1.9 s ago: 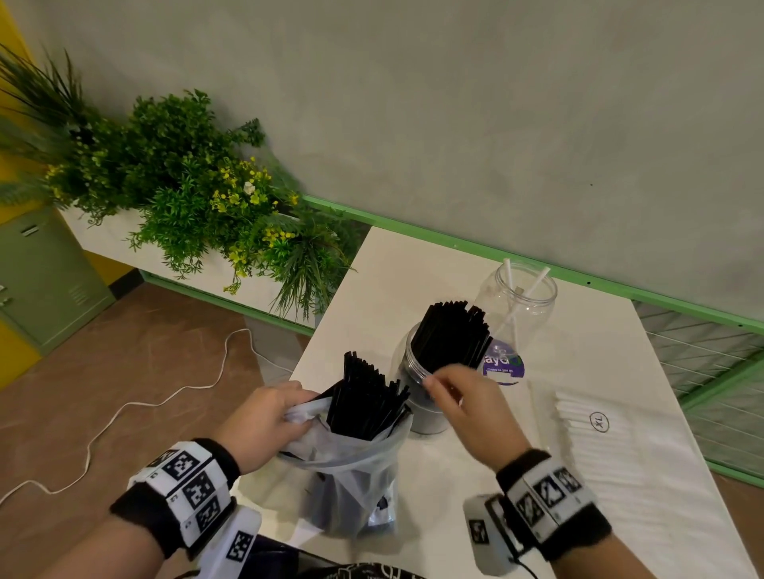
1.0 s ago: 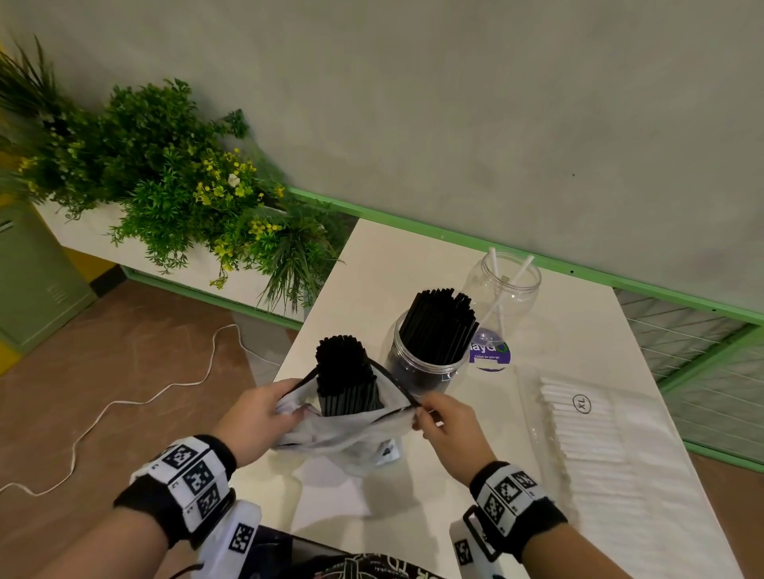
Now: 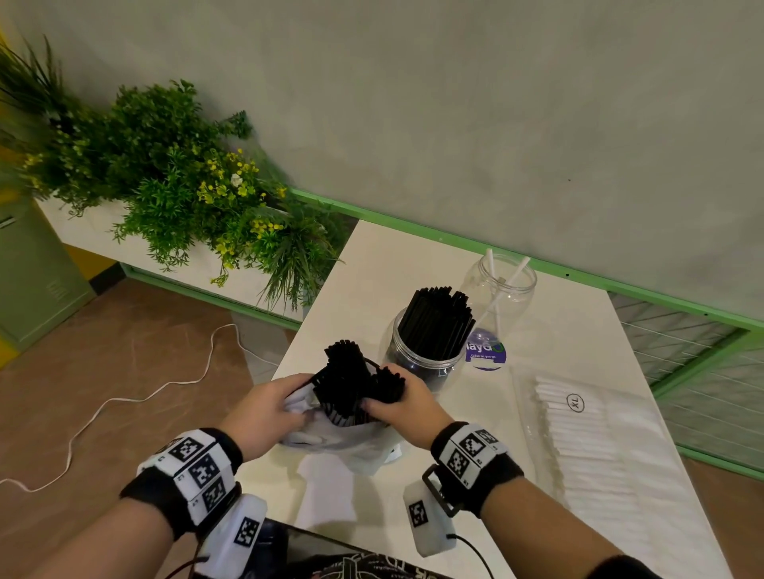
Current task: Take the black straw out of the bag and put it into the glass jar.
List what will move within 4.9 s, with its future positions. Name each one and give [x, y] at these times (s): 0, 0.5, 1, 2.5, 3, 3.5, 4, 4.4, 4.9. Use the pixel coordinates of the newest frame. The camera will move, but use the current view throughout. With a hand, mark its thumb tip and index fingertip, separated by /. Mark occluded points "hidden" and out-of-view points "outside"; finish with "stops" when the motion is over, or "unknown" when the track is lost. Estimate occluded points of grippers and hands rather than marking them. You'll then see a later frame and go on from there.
translucent plastic bag: [343, 436] [347, 435] [359, 425] stops
bundle of black straws: [380, 390] [388, 379] [433, 320] [445, 328] hidden hidden hidden hidden hidden
left hand: [316, 414]/[332, 382] [334, 413]/[336, 377] [332, 402]/[340, 372] [329, 407]/[339, 378] [327, 403]/[336, 378] [327, 402]/[323, 390] [323, 405]/[329, 387] [323, 403]/[316, 396] [318, 403]/[320, 396]
right hand: [361, 405]/[370, 393] [367, 382]/[372, 376] [448, 282]/[481, 230] [440, 325]/[451, 294] [458, 315]/[453, 297] [403, 314]/[423, 287] [407, 305]/[420, 273] [406, 298]/[420, 272] [404, 287]/[410, 273]

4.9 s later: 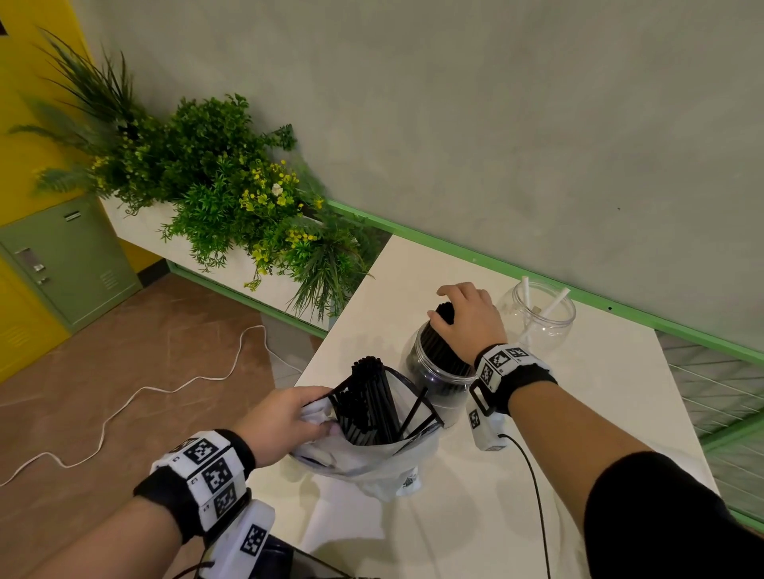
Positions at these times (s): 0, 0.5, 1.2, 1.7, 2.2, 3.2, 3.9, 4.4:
translucent plastic bag: [372, 455] [371, 455] [366, 463] [347, 470] [359, 464] [371, 459] stops
bundle of black straws: hidden hidden hidden [375, 419] [408, 408] [438, 361] [510, 301] [488, 320]
left hand: [333, 426]/[336, 419] [334, 431]/[329, 423] [336, 439]/[350, 415] [340, 440]/[352, 416] [340, 434]/[352, 406] [349, 432]/[358, 403] [342, 429]/[354, 406] [338, 428]/[350, 405]
right hand: [432, 312]/[440, 297] [411, 316]/[421, 296] [385, 366]/[383, 325] [345, 454]/[374, 378] [388, 397]/[402, 390] [444, 307]/[459, 270] [553, 250]/[596, 222] [519, 277]/[550, 251]

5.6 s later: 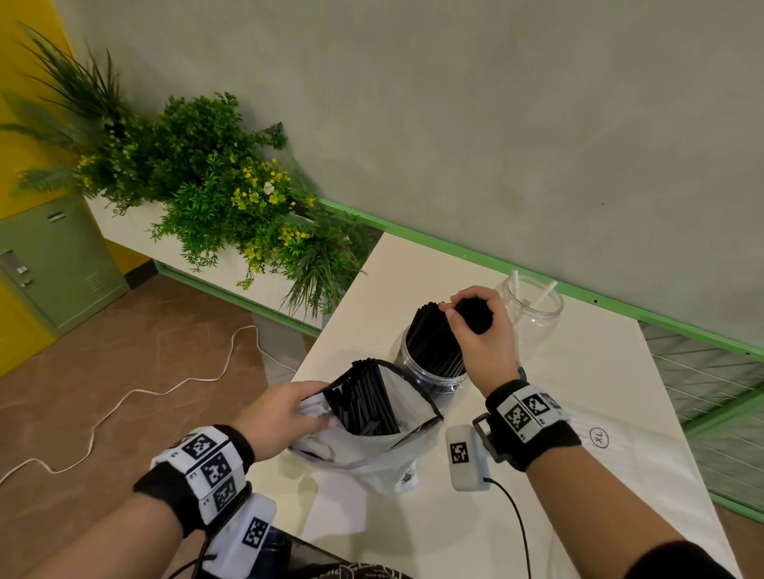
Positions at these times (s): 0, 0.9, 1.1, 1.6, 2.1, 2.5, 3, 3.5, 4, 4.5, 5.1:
right hand: [450, 313]/[458, 298] [472, 341]/[463, 325] [467, 339]/[462, 325] [449, 360]/[447, 328] [414, 326]/[414, 293] [410, 337]/[407, 302] [424, 350]/[426, 301] [411, 313]/[423, 305] [415, 313]/[419, 303] [425, 347]/[436, 293] [402, 370]/[408, 332]

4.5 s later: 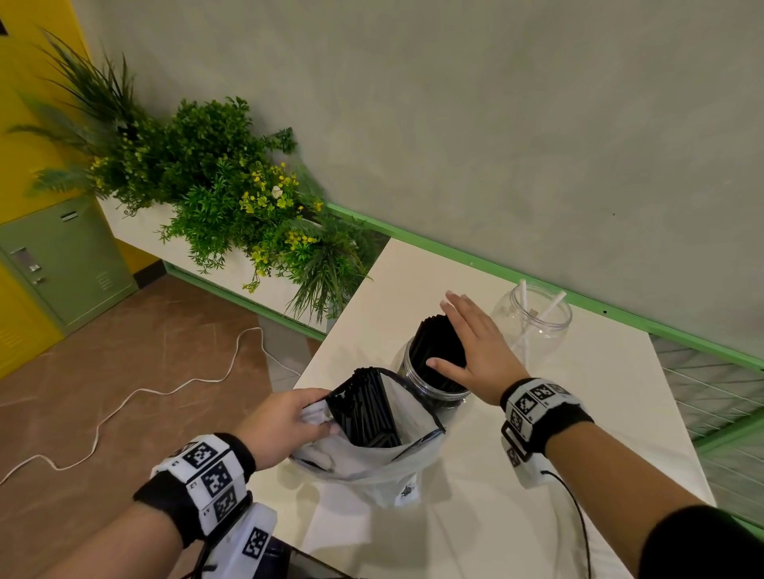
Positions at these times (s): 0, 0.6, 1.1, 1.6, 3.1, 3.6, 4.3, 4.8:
translucent plastic bag: [371, 456] [370, 454] [356, 468] [351, 466] [373, 465] [393, 472] [388, 475] [393, 489]
bundle of black straws: [364, 409] [366, 409] [375, 414] [373, 418] [419, 437] [430, 438] [438, 437] [445, 445]
left hand: [336, 428]/[347, 408] [339, 427]/[348, 405] [352, 439]/[367, 418] [343, 439]/[365, 402] [338, 430]/[377, 401] [367, 440]/[410, 424] [353, 446]/[397, 424] [364, 470]/[395, 434]
right hand: [430, 358]/[443, 302] [407, 382]/[413, 343] [357, 453]/[383, 383] [349, 442]/[368, 400] [414, 414]/[430, 387] [414, 417]/[447, 379] [420, 422]/[439, 409] [417, 446]/[426, 442]

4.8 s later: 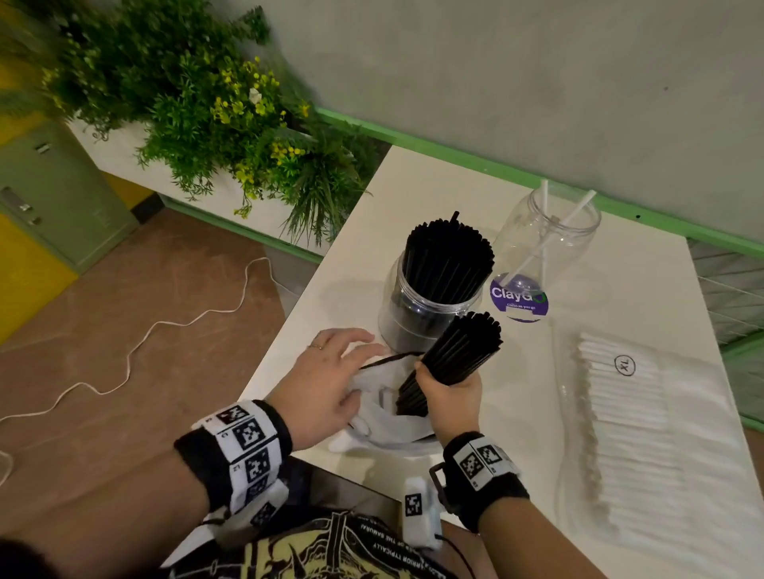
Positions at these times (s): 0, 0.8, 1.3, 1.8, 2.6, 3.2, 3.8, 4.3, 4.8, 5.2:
translucent plastic bag: [384, 412] [388, 391] [372, 385] stops
bundle of black straws: [449, 363] [534, 315] [531, 202] [503, 197] [487, 222] [475, 232] [475, 231] [472, 233] [476, 235] [477, 243]
left hand: [359, 391]/[391, 354] [365, 422]/[377, 386] [362, 406]/[365, 365] [396, 311]/[418, 274] [393, 317]/[418, 269] [466, 219]/[484, 154] [456, 210]/[481, 167] [459, 203]/[486, 175] [450, 237]/[457, 190] [460, 230]/[476, 208]
right hand: [419, 365]/[429, 361] [475, 318]/[481, 313] [468, 224]/[476, 215] [455, 214]/[465, 207] [443, 244]/[458, 224] [477, 195]/[486, 189] [501, 185]/[498, 169] [449, 252]/[482, 198] [464, 235]/[480, 201] [473, 238]/[484, 214]

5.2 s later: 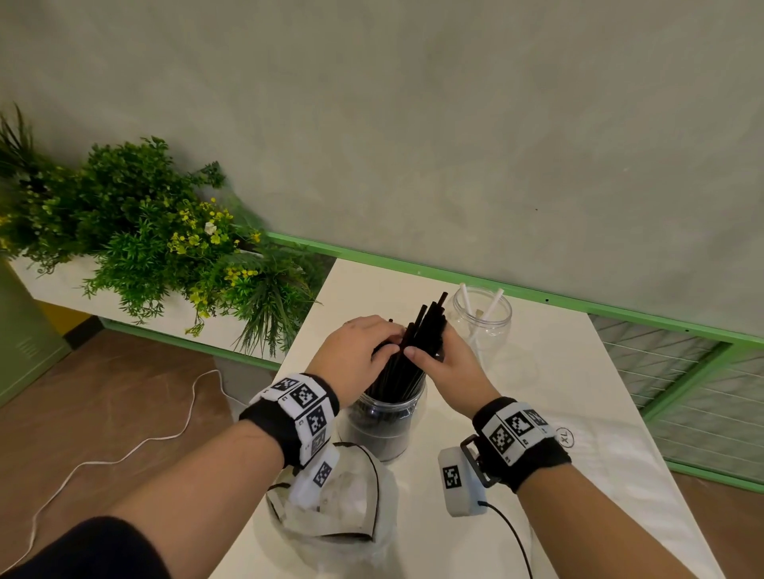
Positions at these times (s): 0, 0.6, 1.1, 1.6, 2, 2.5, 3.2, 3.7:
bundle of black straws: [411, 350] [414, 349] [416, 349] [414, 356] [410, 366] hidden hidden hidden
left hand: [394, 342]/[405, 323] [414, 329]/[415, 277] [390, 347]/[403, 305] [398, 338]/[410, 308] [410, 353]/[428, 328] [400, 378]/[400, 331] [367, 390]/[376, 346] [356, 386]/[346, 337]
right hand: [406, 346]/[413, 324] [406, 351]/[417, 328] [415, 346]/[420, 326] [419, 340]/[419, 331] [429, 341]/[420, 341] [423, 348]/[420, 321] [395, 390]/[386, 356] [358, 353]/[380, 315]

